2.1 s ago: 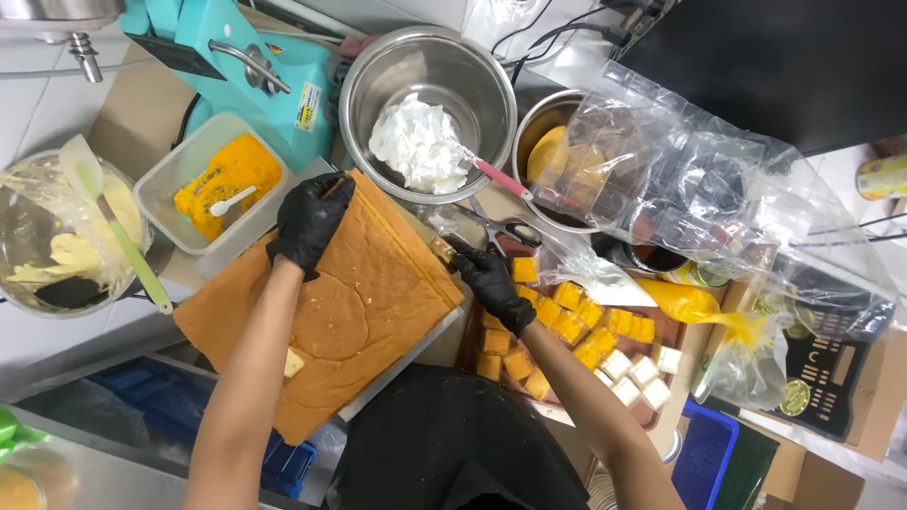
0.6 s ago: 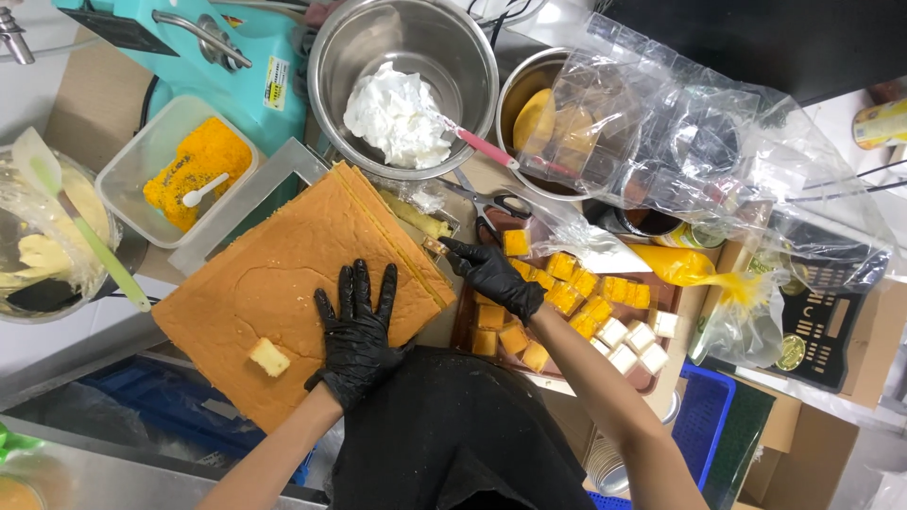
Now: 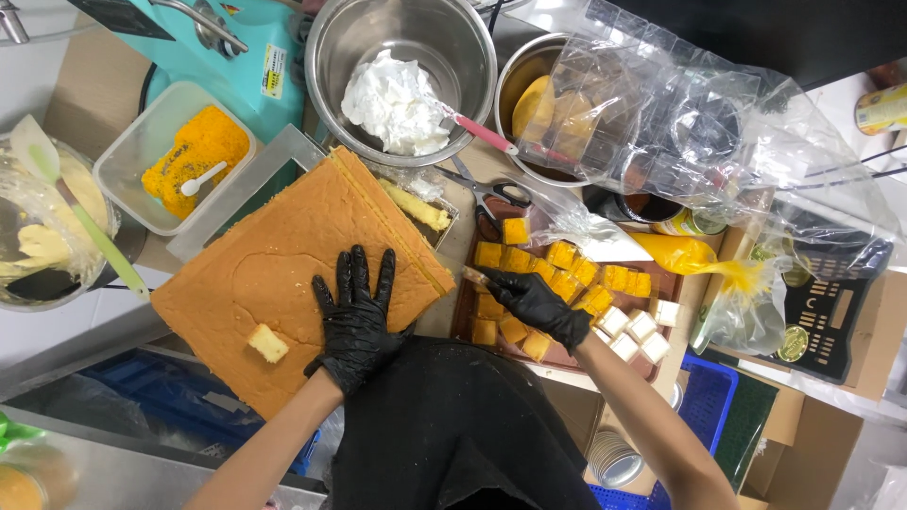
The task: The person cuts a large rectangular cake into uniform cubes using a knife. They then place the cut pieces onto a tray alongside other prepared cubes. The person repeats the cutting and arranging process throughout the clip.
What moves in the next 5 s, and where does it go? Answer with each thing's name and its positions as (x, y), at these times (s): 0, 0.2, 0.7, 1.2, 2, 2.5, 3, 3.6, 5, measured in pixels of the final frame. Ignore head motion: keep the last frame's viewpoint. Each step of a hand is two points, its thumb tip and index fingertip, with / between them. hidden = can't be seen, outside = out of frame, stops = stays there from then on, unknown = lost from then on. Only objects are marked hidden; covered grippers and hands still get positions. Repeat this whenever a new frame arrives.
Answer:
knife with wooden handle: (475, 278) (482, 290) (490, 316) (492, 307) (439, 246) (425, 228) (414, 215) (448, 248) (436, 247)
long sponge cake strip: (394, 220) (394, 220) (394, 220) (414, 242) (404, 234) (393, 227) (399, 228) (405, 236) (394, 228)
left hand: (394, 307)/(393, 254) (388, 298)/(393, 250) (434, 296)/(426, 225) (408, 243)/(422, 229) (404, 241)/(408, 220) (353, 200)/(349, 173) (356, 202)/(363, 170) (364, 206)/(373, 186) (344, 196)/(338, 175)
right hand: (497, 291)/(484, 271) (514, 307)/(501, 289) (528, 329)/(515, 315) (521, 330)/(516, 313) (463, 270)/(453, 245) (451, 249)/(443, 229) (436, 222)/(431, 213) (463, 257)/(451, 242) (454, 269)/(448, 251)

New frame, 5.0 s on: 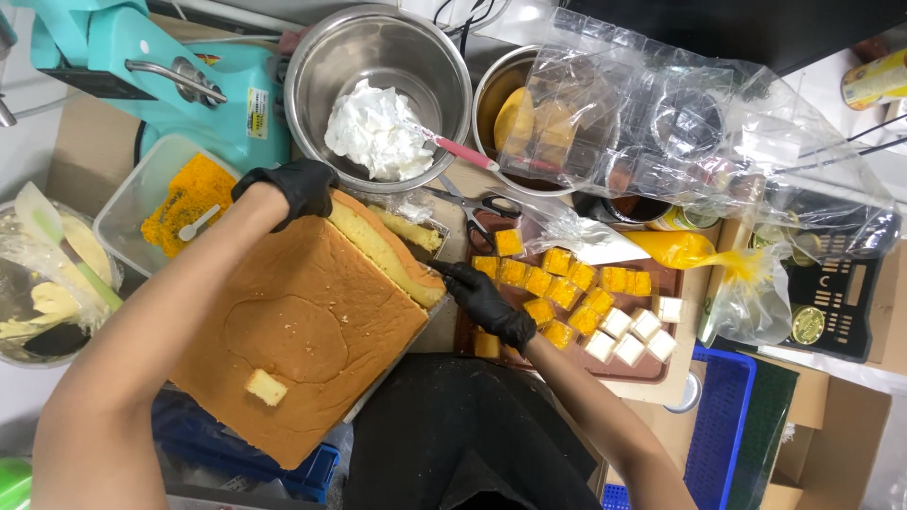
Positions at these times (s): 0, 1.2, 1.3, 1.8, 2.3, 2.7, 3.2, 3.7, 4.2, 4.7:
knife with wooden handle: (425, 262) (438, 267) (442, 269) (336, 265) (454, 288) (449, 311) (399, 301) (391, 301) (373, 291) (378, 315)
long sponge cake strip: (383, 248) (392, 255) (388, 250) (254, 342) (294, 333) (296, 318) (306, 301) (294, 309) (275, 338) (271, 323)
left hand: (330, 223)/(322, 203) (349, 221)/(359, 197) (339, 227)/(351, 200) (174, 367)/(180, 347) (246, 363)/(219, 324) (359, 308)/(348, 265) (348, 268)/(331, 249) (336, 275)/(321, 255) (324, 282)/(307, 258) (280, 309)/(275, 277)
right hand: (445, 282)/(438, 265) (460, 279)/(445, 265) (466, 279)/(449, 266) (381, 281)/(362, 260) (494, 321)/(487, 294) (480, 347)/(477, 306) (411, 322)/(402, 287) (412, 326)/(390, 294) (394, 315)/(374, 279) (409, 333)/(388, 303)

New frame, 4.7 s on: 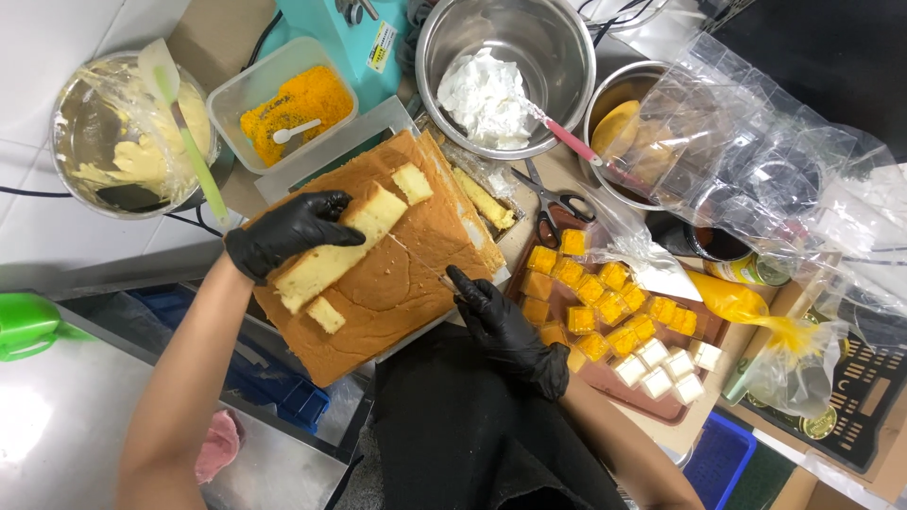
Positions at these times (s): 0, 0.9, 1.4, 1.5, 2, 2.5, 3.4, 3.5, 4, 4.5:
knife with wooden handle: (439, 276) (434, 264) (423, 253) (427, 255) (434, 278) (431, 272) (423, 255) (427, 256) (429, 275) (417, 289)
long sponge cake strip: (337, 251) (346, 252) (345, 258) (338, 265) (331, 257) (356, 246) (356, 258) (347, 260) (358, 263) (341, 269)
left hand: (352, 240)/(353, 209) (371, 227)/(368, 209) (372, 221)/(372, 213) (368, 228)/(364, 213) (352, 249)/(343, 226) (365, 244)/(356, 210) (367, 236)/(357, 211) (364, 239)/(355, 206) (377, 263)/(350, 235) (340, 265)/(338, 251)
right hand: (462, 303)/(454, 268) (461, 300)/(453, 259) (446, 282)/(436, 246) (444, 282)/(436, 249) (458, 305)/(450, 265) (465, 306)/(449, 261) (450, 284)/(438, 245) (454, 285)/(443, 248) (458, 299)/(443, 264) (453, 316)/(435, 275)

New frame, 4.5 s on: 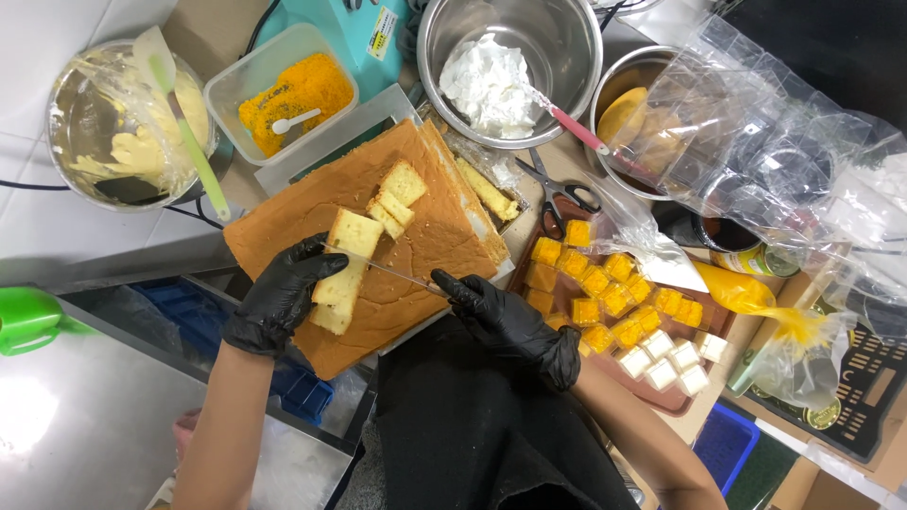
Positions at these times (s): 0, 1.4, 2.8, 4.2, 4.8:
knife with wooden handle: (421, 285) (417, 282) (392, 287) (432, 235) (432, 235)
long sponge cake strip: (344, 264) (306, 272) hidden hidden hidden
square sponge cake piece: hidden hidden (344, 248) (582, 306) (572, 304)
left hand: (343, 260)/(341, 245) (308, 271)/(316, 248) (321, 283)/(325, 244) (567, 319)/(565, 284) (560, 316)/(566, 278)
right hand: (457, 312)/(440, 270) (457, 312)/(441, 272) (441, 341)/(427, 288) (583, 308)/(588, 293) (579, 302)/(582, 289)

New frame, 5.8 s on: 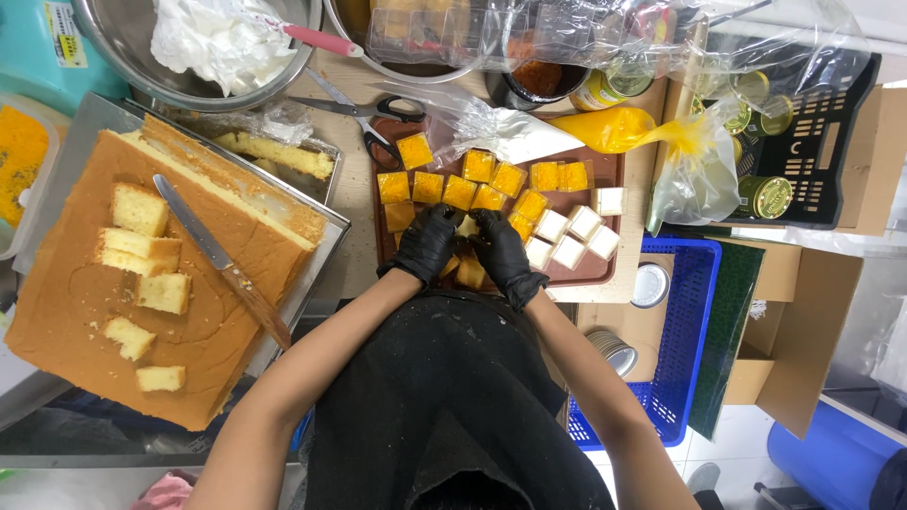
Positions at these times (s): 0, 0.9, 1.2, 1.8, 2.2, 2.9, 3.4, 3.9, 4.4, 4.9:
square sponge cake piece: (132, 262) (132, 262) (132, 262) (132, 262) (132, 270) (132, 286) (313, 226) (461, 196) (459, 193) (458, 189)
left hand: (454, 236)/(464, 211) (456, 212)/(446, 197) (459, 216)/(451, 197) (425, 225)/(422, 206) (122, 237)/(101, 228) (161, 308)/(91, 256) (337, 249)/(292, 199) (459, 206)/(452, 181) (454, 201)/(449, 169) (443, 198)/(451, 175)
right hand: (467, 236)/(470, 211) (468, 232)/(469, 206) (471, 243)/(469, 206) (467, 237)/(468, 217) (458, 244)/(458, 228) (468, 232)/(465, 219) (465, 222)/(464, 202) (462, 202)/(471, 180) (467, 193)/(477, 179) (457, 200)/(470, 175)

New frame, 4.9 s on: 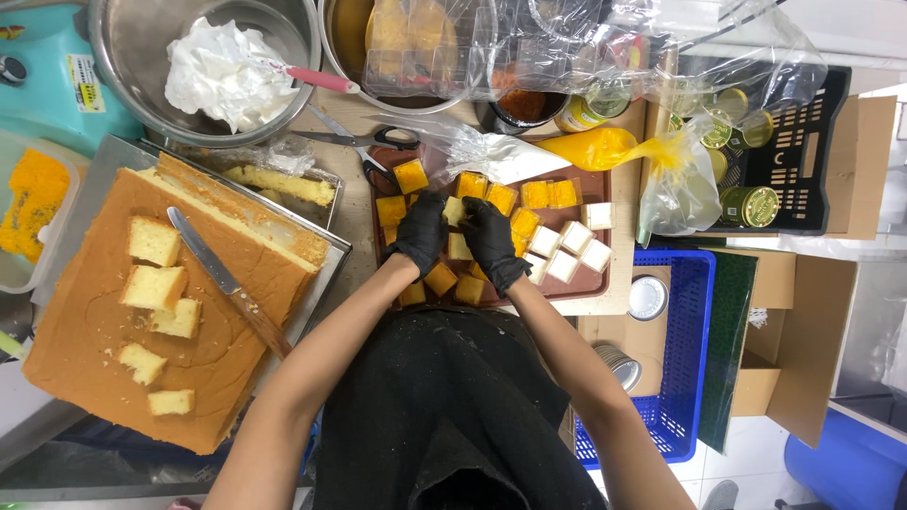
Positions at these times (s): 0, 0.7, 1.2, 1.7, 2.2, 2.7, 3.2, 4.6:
square sponge cake piece: (153, 288) (153, 288) (153, 288) (153, 288) (153, 288) (153, 288) (153, 288) (417, 214)
left hand: (439, 221)/(446, 199) (442, 210)/(441, 210) (442, 191)/(437, 196) (435, 172)/(427, 186) (389, 176)/(382, 157) (152, 280)/(132, 264) (197, 351)/(117, 301) (418, 213)/(413, 197)
right hand: (453, 221)/(465, 198) (455, 221)/(462, 202) (464, 220)/(466, 213) (448, 221)/(468, 194) (442, 221)/(444, 196) (445, 201)/(445, 197) (439, 193)/(443, 189) (425, 218)/(434, 200)

